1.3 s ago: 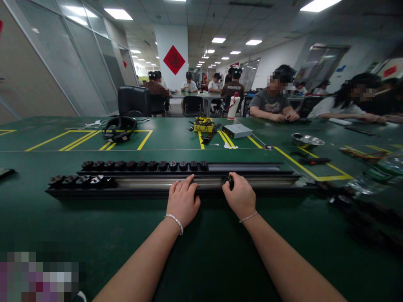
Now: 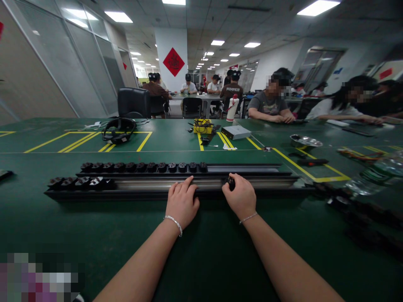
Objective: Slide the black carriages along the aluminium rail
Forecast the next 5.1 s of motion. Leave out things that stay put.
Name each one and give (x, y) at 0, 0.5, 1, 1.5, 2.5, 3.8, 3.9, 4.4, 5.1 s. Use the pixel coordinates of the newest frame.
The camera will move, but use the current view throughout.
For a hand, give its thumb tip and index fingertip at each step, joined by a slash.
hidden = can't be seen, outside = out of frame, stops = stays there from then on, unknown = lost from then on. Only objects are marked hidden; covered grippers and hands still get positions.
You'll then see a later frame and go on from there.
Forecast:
left hand: (196, 197)/(198, 188) (196, 197)/(198, 189) (196, 197)/(198, 189) (195, 197)/(198, 189) (196, 197)/(198, 189) (195, 196)/(197, 180) (195, 196)/(196, 179) (195, 197)/(197, 182) (195, 197)/(198, 184)

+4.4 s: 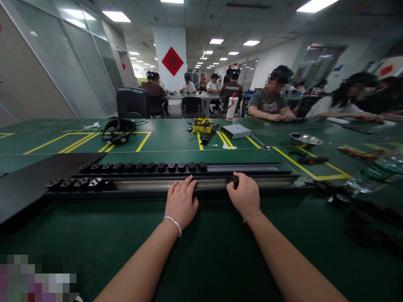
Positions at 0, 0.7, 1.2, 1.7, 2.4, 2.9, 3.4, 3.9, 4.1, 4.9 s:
black carriage: (235, 181) (237, 182) (239, 182) (239, 182) (242, 182) stops
left hand: (194, 197)/(196, 182) (195, 197)/(197, 184) (194, 197)/(197, 186) (194, 196)/(197, 184) (194, 196)/(197, 181) (201, 200)/(206, 185) (211, 221)/(222, 200) (207, 213)/(219, 199) (206, 209)/(215, 190) (200, 203)/(208, 188)
right hand: (233, 183)/(233, 175) (234, 183)/(233, 176) (236, 183)/(235, 175) (237, 183)/(237, 175) (237, 183)/(237, 175) (238, 183)/(238, 175) (240, 183)/(240, 174) stops

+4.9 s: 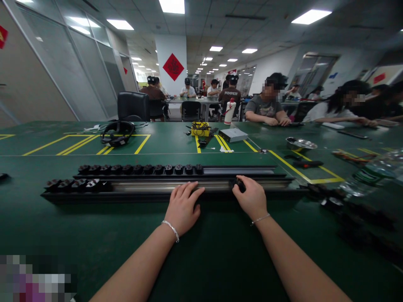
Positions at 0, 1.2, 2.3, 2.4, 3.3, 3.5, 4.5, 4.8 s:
left hand: (196, 204)/(203, 189) (189, 197)/(192, 182) stops

